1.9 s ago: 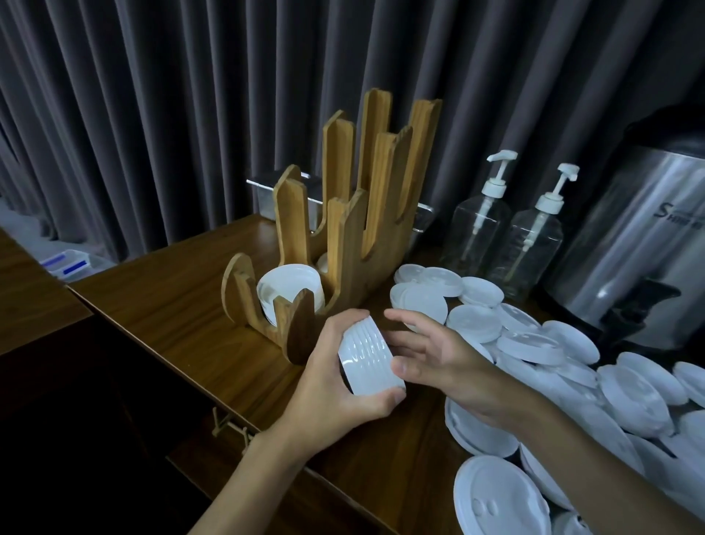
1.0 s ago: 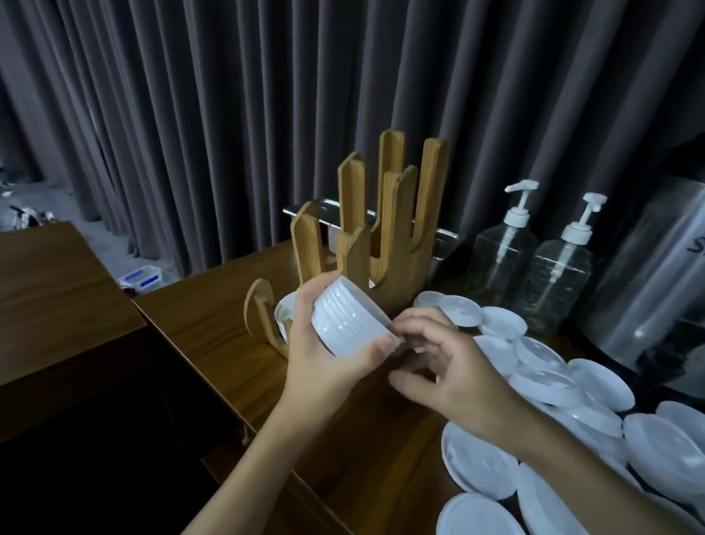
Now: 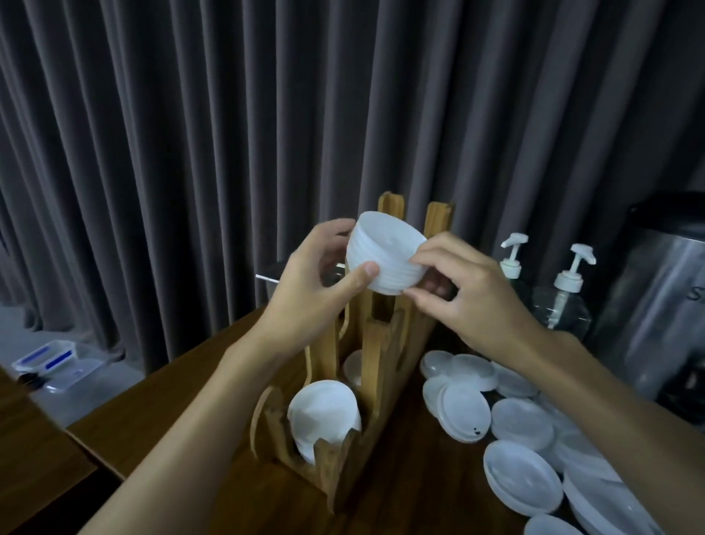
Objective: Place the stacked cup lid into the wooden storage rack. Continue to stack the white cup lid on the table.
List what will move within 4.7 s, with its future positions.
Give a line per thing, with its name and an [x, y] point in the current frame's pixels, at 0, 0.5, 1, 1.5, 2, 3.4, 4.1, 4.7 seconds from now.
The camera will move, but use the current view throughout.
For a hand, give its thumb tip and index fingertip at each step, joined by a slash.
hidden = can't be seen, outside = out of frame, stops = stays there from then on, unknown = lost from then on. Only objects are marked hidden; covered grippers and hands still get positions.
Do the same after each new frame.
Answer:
stack of white cup lids: [387, 253] [375, 299] [366, 338] [362, 355] stops
white cup lid stack: [552, 527] [552, 527] [552, 527] [552, 527] [552, 527] outside [504, 524] [502, 512]
white cup lid: outside outside outside outside outside outside outside [611, 530]
left hand: [374, 266]/[358, 225] [338, 320]/[338, 289] [362, 364]/[352, 326] [350, 375]/[357, 337] [357, 381]/[359, 345] outside outside outside/[507, 485]
right hand: [406, 289]/[406, 267] [403, 324]/[403, 320] [395, 361]/[384, 351] [398, 367]/[384, 361] [397, 398]/[381, 367] outside outside outside/[607, 467]

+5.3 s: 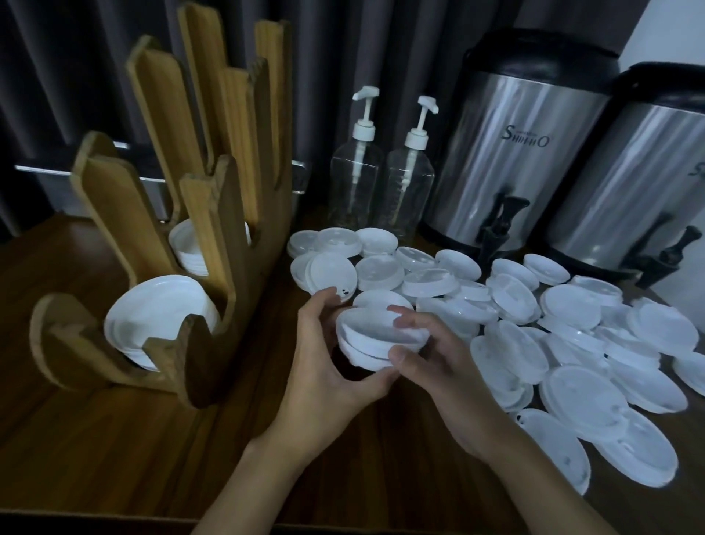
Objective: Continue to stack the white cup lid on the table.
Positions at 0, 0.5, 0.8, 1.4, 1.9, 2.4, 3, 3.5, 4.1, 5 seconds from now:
white cup lid stack: [372, 345] [380, 335] [394, 346] [414, 368] [413, 364] [318, 345] [316, 344] [357, 343] [354, 349] [324, 339]
white cup lid: [554, 449] [554, 449] [554, 449] [541, 449] [491, 445] [392, 385] [385, 341] [373, 339] hidden hidden
white cup lid: [382, 301] [382, 301] [382, 301] [382, 301] [382, 301] [382, 301] [382, 301] [382, 301] [382, 301] [376, 333]
left hand: [404, 377]/[341, 290] [402, 375]/[365, 297] [405, 379]/[376, 299] [445, 423]/[432, 332] [442, 419]/[432, 328] [345, 386]/[322, 305] [344, 379]/[318, 304] [381, 383]/[361, 305] [377, 382]/[362, 306] [351, 373]/[327, 301]
right hand: [389, 357]/[388, 326] [393, 362]/[379, 346] [401, 361]/[398, 304] [509, 435]/[506, 405] [468, 470]/[483, 429] [375, 410]/[402, 353] [380, 352]/[402, 315] [382, 341]/[361, 323] [376, 339]/[351, 328] [360, 354]/[374, 357]

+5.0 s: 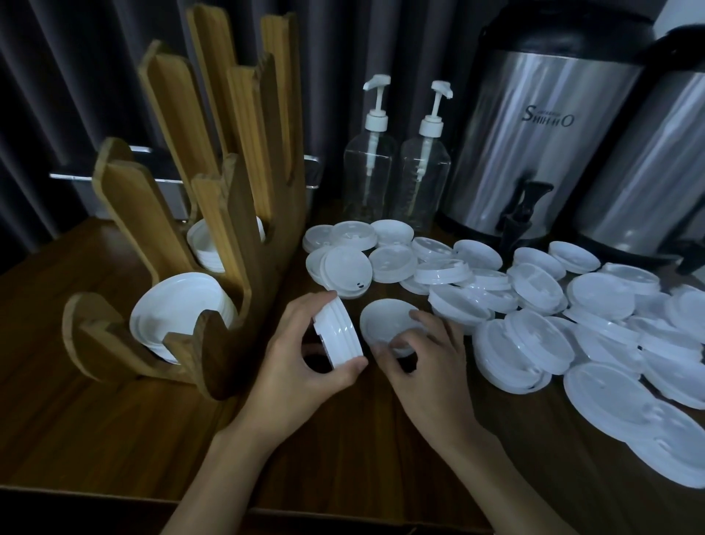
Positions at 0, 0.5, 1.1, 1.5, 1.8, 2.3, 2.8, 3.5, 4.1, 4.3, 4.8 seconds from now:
white cup lid: [391, 325] [397, 334] [354, 326] [363, 321] [371, 317] [383, 347] [383, 347] [394, 336] [353, 330] hidden hidden
left hand: [365, 366]/[339, 295] [360, 362]/[331, 294] [363, 366]/[330, 289] [364, 370]/[330, 289] [375, 375]/[348, 295] [375, 377]/[343, 296] [371, 372]/[345, 290] [367, 371]/[335, 291] [368, 372]/[337, 294] [369, 372]/[337, 293] [379, 377]/[353, 291]
right hand: [374, 347]/[390, 350] [374, 354]/[402, 357] [362, 345]/[357, 312] [355, 349]/[352, 304] [352, 336]/[350, 299] [358, 343]/[356, 291] [379, 324]/[376, 291] [378, 356]/[391, 295] [359, 348]/[363, 293] [353, 348]/[360, 292] [352, 337]/[359, 296]

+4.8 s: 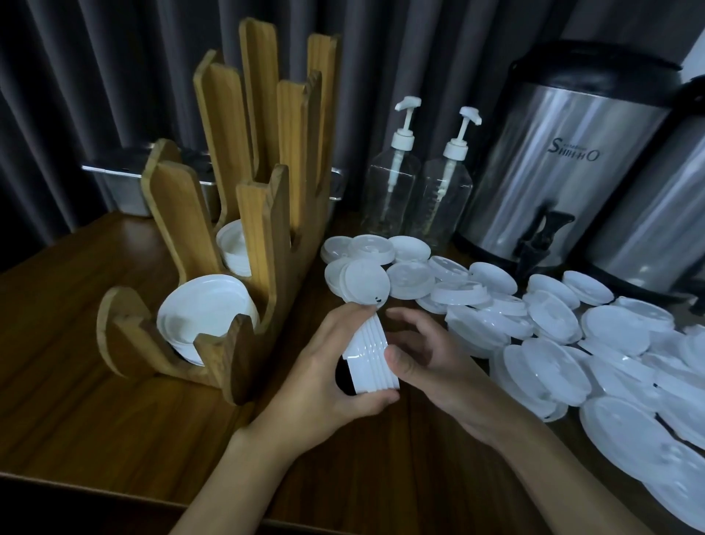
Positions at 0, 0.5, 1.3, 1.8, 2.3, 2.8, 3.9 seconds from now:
white cup lid stack: [370, 354] [353, 341] [332, 323] [336, 324] [345, 308] [350, 313] [335, 308]
white cup lid: [365, 282] [364, 282] [373, 276] [379, 288] [367, 303] [364, 305] hidden
white cup lid: [334, 276] [334, 276] [334, 276] [334, 276] [334, 276] [334, 276] [359, 284]
left hand: [401, 395]/[381, 306] [391, 377]/[357, 300] [375, 351]/[329, 285] [378, 352]/[333, 285] [382, 331]/[345, 273] [388, 334]/[353, 276] [368, 335]/[336, 275]
right hand: [379, 353]/[384, 311] [368, 293]/[378, 274] [354, 292]/[378, 247] [377, 286]/[394, 271] [379, 304]/[354, 298] [368, 321]/[348, 316] [354, 314]/[364, 287]

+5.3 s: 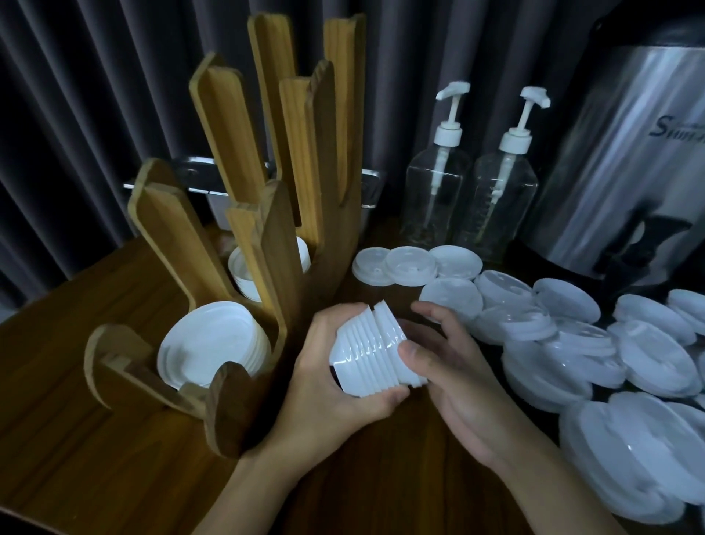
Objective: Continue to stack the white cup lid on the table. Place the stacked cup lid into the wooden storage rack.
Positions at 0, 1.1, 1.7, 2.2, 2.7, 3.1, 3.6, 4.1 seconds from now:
white cup lid stack: [366, 353] [372, 352] [377, 362] [361, 332] [334, 179] [262, 84] [266, 150] [269, 224]
left hand: [407, 395]/[371, 312] [412, 390]/[370, 307] [420, 405]/[380, 312] [402, 366]/[339, 280] [303, 195]/[239, 84] [139, 14]/[161, 9] [174, 110]/[175, 88] [215, 252]/[220, 224]
right hand: [394, 356]/[403, 305] [394, 372]/[395, 303] [404, 363]/[377, 319] [418, 383]/[388, 361] [328, 264]/[345, 152] [291, 137]/[267, 60] [296, 182]/[271, 136] [299, 249]/[290, 235]

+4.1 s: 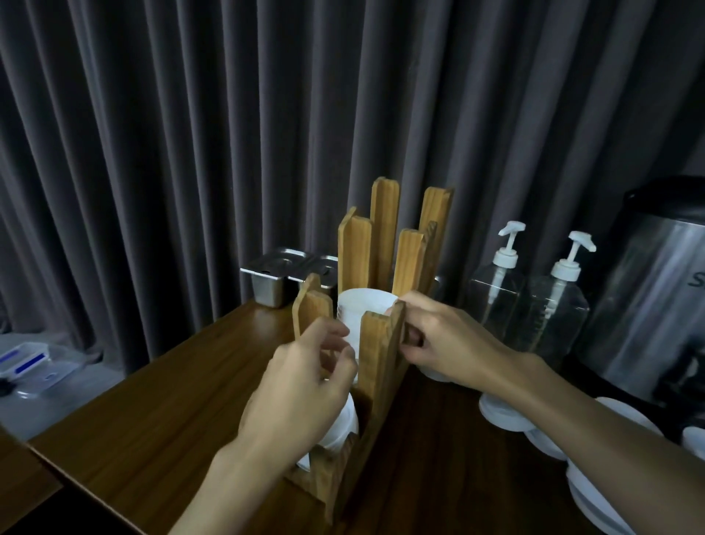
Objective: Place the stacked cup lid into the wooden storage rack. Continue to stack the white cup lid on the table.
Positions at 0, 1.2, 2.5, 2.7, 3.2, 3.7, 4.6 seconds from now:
white cup lid stack: [366, 320] [361, 334] stops
white cup lid: [472, 366] [472, 366] [472, 366] [479, 366] [470, 364] [458, 377] [466, 391]
white cup lid: [507, 413] [507, 413] [507, 413] [507, 413] [507, 401] [512, 362] [482, 394]
left hand: [351, 345]/[352, 324] [376, 379]/[352, 323] [491, 401]/[470, 361] [509, 381]/[477, 344] [487, 381]/[466, 341] [472, 379]/[461, 359] [478, 398]/[464, 361]
right hand: [395, 345]/[390, 334] [385, 393]/[386, 326] [513, 399]/[515, 360] [512, 386]/[517, 354] [500, 422]/[491, 363] [489, 380]/[509, 329] [490, 395]/[472, 382]

